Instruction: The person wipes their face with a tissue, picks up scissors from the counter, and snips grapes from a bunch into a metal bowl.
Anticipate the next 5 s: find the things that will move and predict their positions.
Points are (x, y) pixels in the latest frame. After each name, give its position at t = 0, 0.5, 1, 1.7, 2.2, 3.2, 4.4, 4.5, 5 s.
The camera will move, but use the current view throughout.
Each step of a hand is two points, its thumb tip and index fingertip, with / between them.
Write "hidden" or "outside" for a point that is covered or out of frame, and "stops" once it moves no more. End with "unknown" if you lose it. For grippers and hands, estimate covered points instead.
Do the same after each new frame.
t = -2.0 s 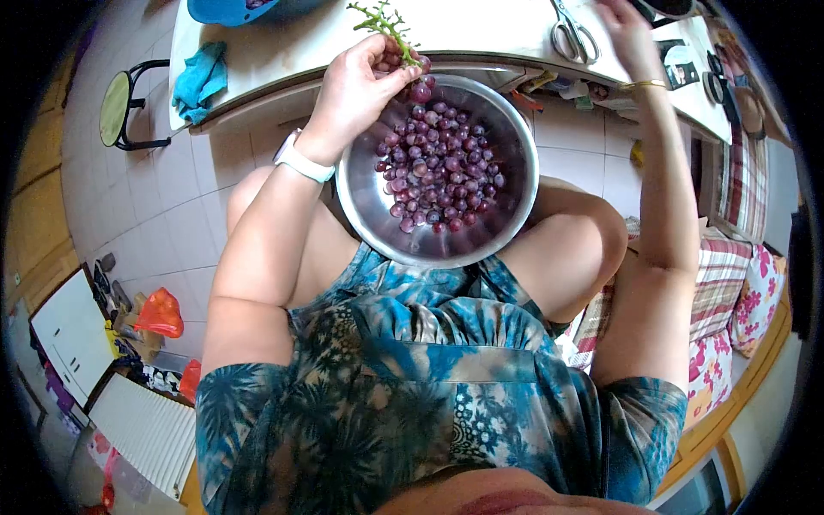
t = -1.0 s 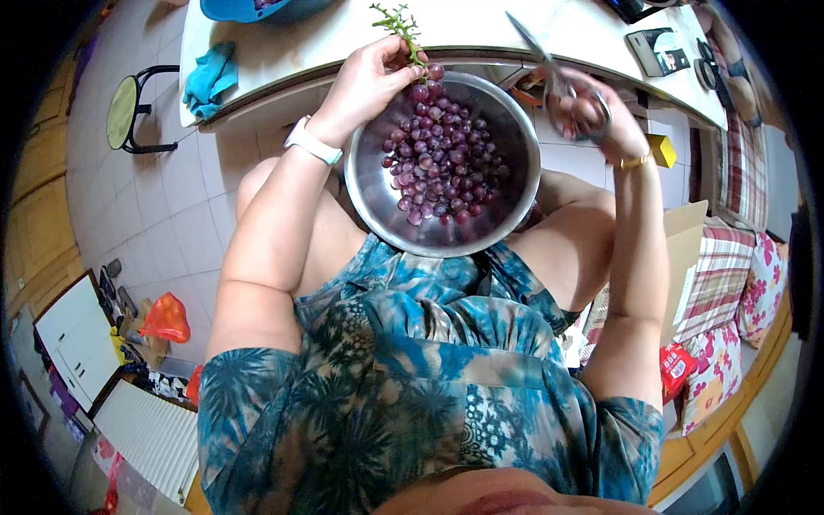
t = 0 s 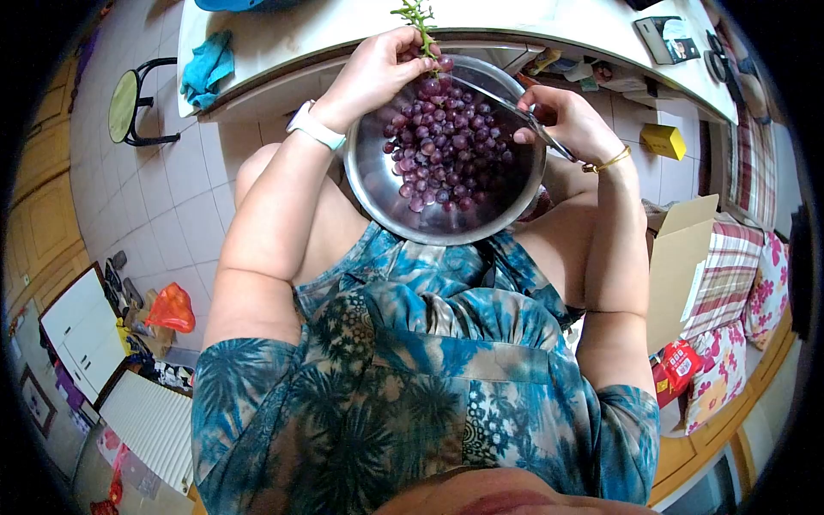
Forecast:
silver metal scissors: (512, 109) (506, 114) (505, 117) (506, 113) (503, 113) (505, 116) (505, 118) (504, 123) (501, 130)
grape bunch with green stem: (426, 46) (432, 52) (434, 55) (427, 51) (427, 53) (439, 55) (435, 56) (437, 61) (436, 68)
left hand: (432, 61)/(435, 53) (438, 71)/(440, 62) (438, 72)/(440, 64) (430, 64)/(433, 54) (438, 70)/(438, 60) (441, 77)/(439, 61) (437, 76)/(434, 61) (439, 83)/(436, 67) (437, 92)/(433, 79)
right hand: (516, 141)/(523, 115) (516, 144)/(522, 117) (512, 146)/(521, 121) (507, 138)/(518, 138) (503, 136)/(517, 139) (501, 137)/(521, 138) (500, 141)/(520, 138) (499, 147)/(520, 142) (496, 152)/(517, 150)

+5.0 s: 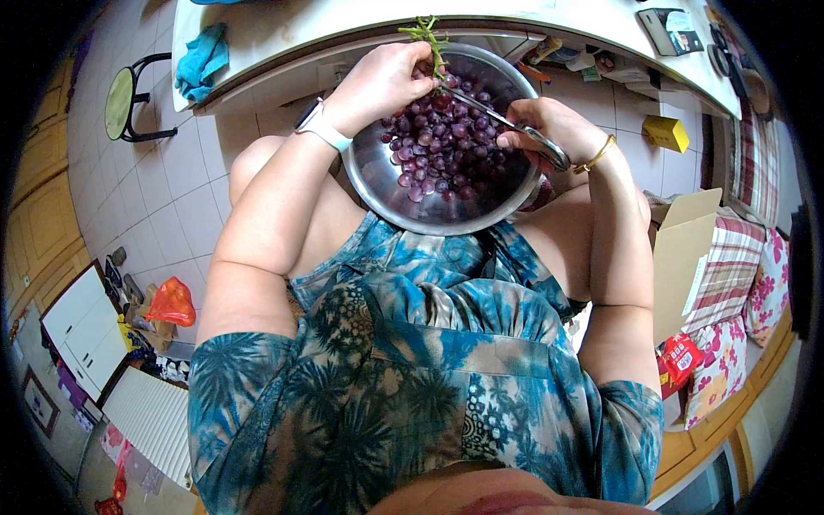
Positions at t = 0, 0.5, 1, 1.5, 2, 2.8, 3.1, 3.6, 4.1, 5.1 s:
silver metal scissors: (501, 118) (500, 122) (499, 120) (504, 118) (505, 120) (505, 122) (506, 118) (522, 70) (517, 61) (490, 56)
grape bunch with green stem: (434, 55) (436, 59) (438, 58) (436, 56) (437, 56) (435, 56) (434, 54) (431, 57) (452, 72) (446, 78)
left hand: (435, 80)/(431, 67) (437, 85)/(432, 70) (433, 84)/(430, 71) (438, 82)/(433, 67) (439, 83)/(433, 69) (437, 86)/(434, 76) (440, 84)/(435, 72) (428, 85)/(425, 72) (428, 87)/(429, 84) (428, 99)/(431, 92)
right hand: (496, 141)/(517, 139) (499, 144)/(519, 141) (500, 143)/(518, 139) (502, 141)/(520, 138) (503, 143)/(524, 141) (504, 144)/(522, 144) (508, 141)/(524, 139) (509, 87)/(527, 74) (503, 74)/(525, 63) (485, 71)/(506, 55)

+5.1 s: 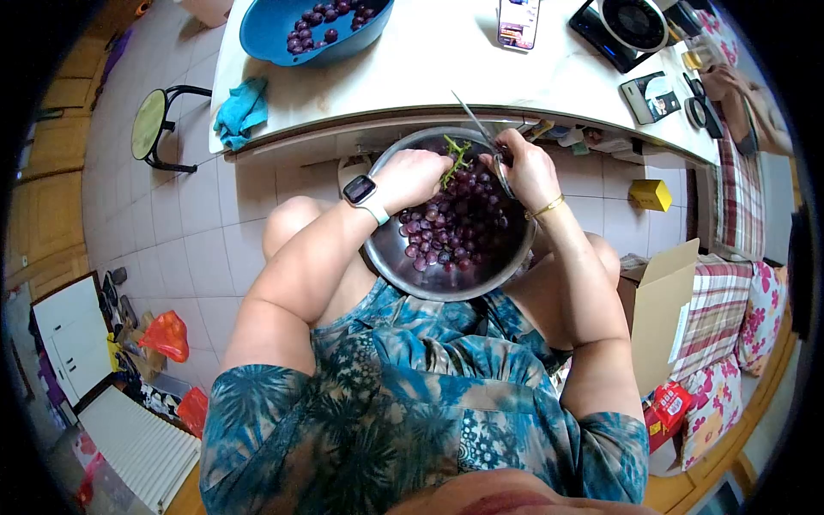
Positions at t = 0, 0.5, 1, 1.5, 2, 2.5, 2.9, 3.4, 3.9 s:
silver metal scissors: (491, 143) (487, 136) (488, 134) (483, 137) (484, 137) (488, 134) (491, 133) (492, 132) (510, 127)
grape bunch with green stem: (453, 161) (461, 165) (466, 162) (466, 164) (467, 161) (467, 161) (468, 153) (470, 148) (454, 122)
left hand: (437, 179)/(440, 173) (446, 181)/(448, 176) (449, 181)/(451, 175) (448, 184)/(451, 180) (448, 183)/(452, 177) (450, 180)/(454, 176) (452, 174)/(455, 167) (456, 174)/(455, 166) (459, 153)/(454, 141)
right hand: (486, 156)/(504, 142) (484, 149)/(500, 134) (492, 151)/(498, 133) (490, 154)/(495, 133) (491, 154)/(497, 134) (487, 149)/(500, 134) (489, 148)/(502, 132) (491, 145)/(504, 130) (496, 134)/(513, 124)

